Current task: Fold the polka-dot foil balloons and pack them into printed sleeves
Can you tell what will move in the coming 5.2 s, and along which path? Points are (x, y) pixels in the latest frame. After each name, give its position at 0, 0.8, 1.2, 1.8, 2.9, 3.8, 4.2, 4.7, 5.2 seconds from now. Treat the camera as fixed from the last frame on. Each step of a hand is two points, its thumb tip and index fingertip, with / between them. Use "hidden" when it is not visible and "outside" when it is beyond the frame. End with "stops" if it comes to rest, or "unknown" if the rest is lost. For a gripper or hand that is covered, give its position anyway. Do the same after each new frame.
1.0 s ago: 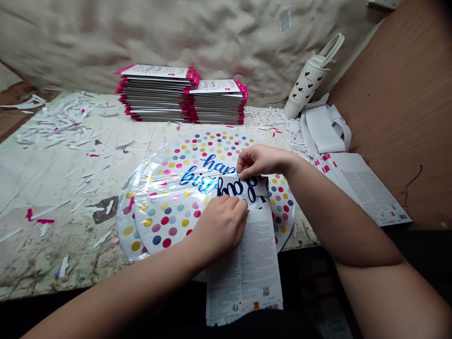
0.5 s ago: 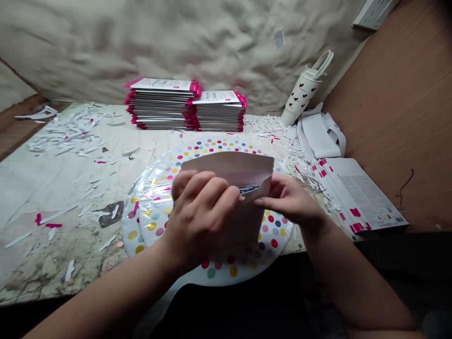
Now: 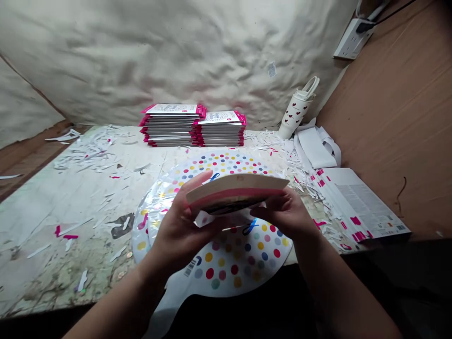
white and pink printed sleeve: (237, 198) (240, 248) (244, 256) (232, 208) (228, 210) (225, 209) (224, 207) (220, 124) (220, 116)
left hand: (223, 221)/(217, 192) (226, 238)/(219, 265) (227, 238)/(227, 271) (217, 238)/(213, 223) (222, 233)/(215, 226) (213, 234)/(217, 245) (207, 226)/(206, 205) (179, 138)/(189, 124) (212, 178)/(216, 178)
right hand: (255, 214)/(254, 195) (230, 230)/(228, 235) (232, 238)/(230, 244) (249, 234)/(235, 208) (244, 245)/(230, 234) (225, 245)/(216, 231) (266, 226)/(274, 215) (277, 174)/(279, 158) (266, 269)/(248, 251)

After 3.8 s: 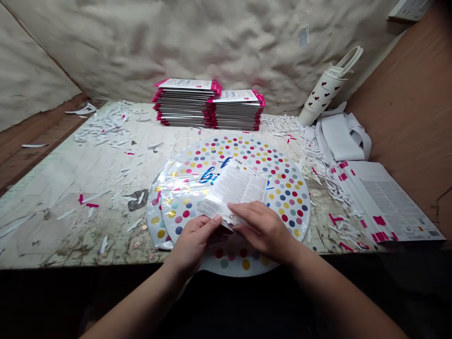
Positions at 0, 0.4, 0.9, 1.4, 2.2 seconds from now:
white and pink printed sleeve: (237, 193) (237, 191) (239, 98) (237, 93) (237, 93)
left hand: (225, 216)/(228, 227) (220, 208)/(219, 186) (194, 109)/(206, 93) (226, 160)/(230, 160) (232, 234)/(235, 236)
right hand: (237, 229)/(229, 214) (283, 214)/(291, 204) (302, 159)/(305, 142) (276, 256)/(259, 236) (260, 249)/(249, 235)

